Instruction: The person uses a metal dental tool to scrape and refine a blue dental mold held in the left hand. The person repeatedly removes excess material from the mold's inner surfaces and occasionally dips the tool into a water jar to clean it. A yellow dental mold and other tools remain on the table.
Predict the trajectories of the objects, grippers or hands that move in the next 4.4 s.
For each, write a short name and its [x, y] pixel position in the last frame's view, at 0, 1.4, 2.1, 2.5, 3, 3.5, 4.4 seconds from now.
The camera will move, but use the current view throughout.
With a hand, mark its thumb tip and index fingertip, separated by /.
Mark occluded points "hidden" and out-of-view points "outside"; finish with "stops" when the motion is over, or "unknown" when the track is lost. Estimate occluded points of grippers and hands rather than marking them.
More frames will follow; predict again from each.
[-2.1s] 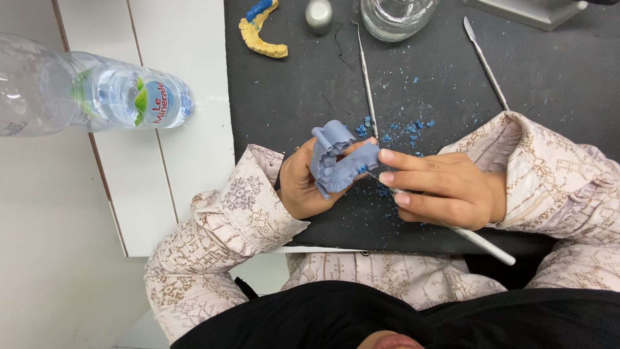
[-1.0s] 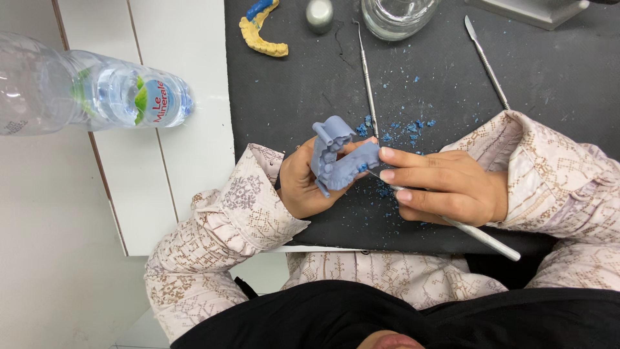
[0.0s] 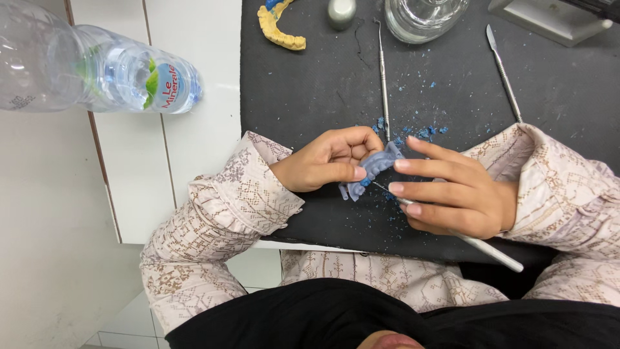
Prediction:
left hand: [365, 173]/[376, 163] [366, 159]/[374, 156] [365, 164]/[370, 159] [369, 162]/[383, 159] [371, 164]/[387, 158] [373, 167]/[386, 158] [374, 168]/[388, 156]
right hand: [403, 213]/[410, 204] [394, 209]/[407, 195] [401, 197]/[411, 188] [398, 200]/[407, 193] [395, 207]/[408, 196] stops

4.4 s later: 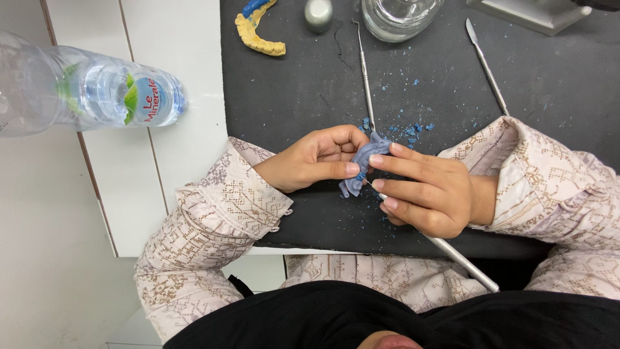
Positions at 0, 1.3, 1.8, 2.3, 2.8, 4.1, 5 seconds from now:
blue dental mold: [361, 160] [362, 161] [362, 161] [362, 161] [362, 160] [363, 160] [331, 93]
metal scalpel with thick round handle: [432, 238] [435, 240] [436, 239] [437, 239] [436, 237] [445, 235] [493, 185]
left hand: [357, 168]/[372, 156] [357, 171]/[372, 158] [357, 171]/[372, 158] [358, 171]/[372, 158] [357, 172]/[371, 157] [357, 171]/[370, 156] [333, 134]/[330, 109]
right hand: [378, 208]/[390, 195] [379, 212]/[391, 197] [379, 209]/[391, 197] [379, 211]/[391, 196] [379, 209]/[391, 196] [386, 203]/[395, 195] [423, 155]/[425, 151]

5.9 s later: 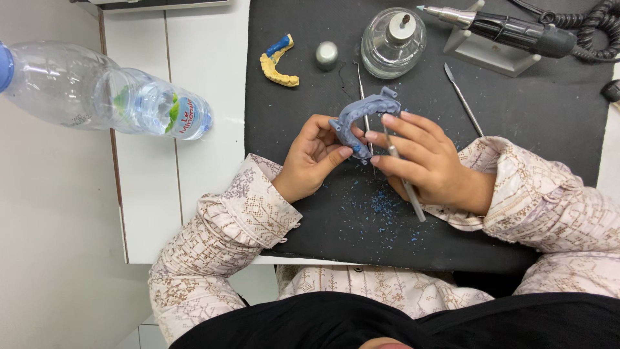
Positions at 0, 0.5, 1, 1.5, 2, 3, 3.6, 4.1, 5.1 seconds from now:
blue dental mold: [351, 113] [344, 117] [356, 114] [355, 113] [356, 114] [357, 114] [351, 110] [326, 100] [308, 108]
metal scalpel with thick round handle: [404, 177] [401, 185] [430, 185] [430, 188] [428, 184] [437, 189] [436, 171] [448, 156] [401, 158]
left hand: [347, 152]/[345, 131] [349, 150]/[338, 131] [350, 148]/[345, 134] [349, 147]/[345, 135] [348, 149]/[349, 134] [350, 149]/[348, 135] [346, 146]/[344, 133] [330, 136]/[328, 119] [339, 155]/[309, 130]
right hand: [382, 168]/[375, 161] [385, 175]/[374, 169] [384, 169]/[393, 159] [384, 176]/[393, 160] [383, 178]/[391, 157] [387, 175]/[394, 162] [406, 158]/[405, 154] [424, 138]/[422, 135] [437, 104]/[428, 98]

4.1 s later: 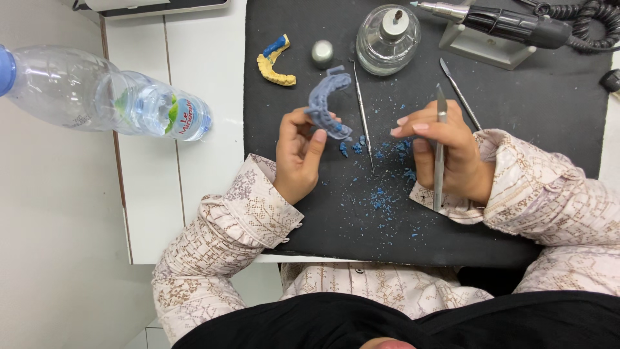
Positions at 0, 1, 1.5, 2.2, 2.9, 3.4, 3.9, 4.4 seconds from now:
blue dental mold: [319, 99] [300, 106] [319, 113] [374, 182] [368, 190] [371, 197] [372, 192] [396, 222]
metal scalpel with thick round handle: [440, 150] [395, 154] stops
left hand: [324, 134]/[321, 117] [333, 153]/[302, 128] [340, 157]/[317, 123] [347, 218]/[373, 180] [340, 223]/[369, 190] [327, 233]/[364, 194] [332, 214]/[363, 183] [352, 243]/[388, 217]
right hand: [415, 133]/[412, 128] [427, 99]/[417, 92] [378, 146]/[360, 137] [393, 145]/[374, 139] [383, 150]/[365, 146] [384, 148]/[372, 143] [399, 147]/[384, 142] [395, 150]/[388, 160]

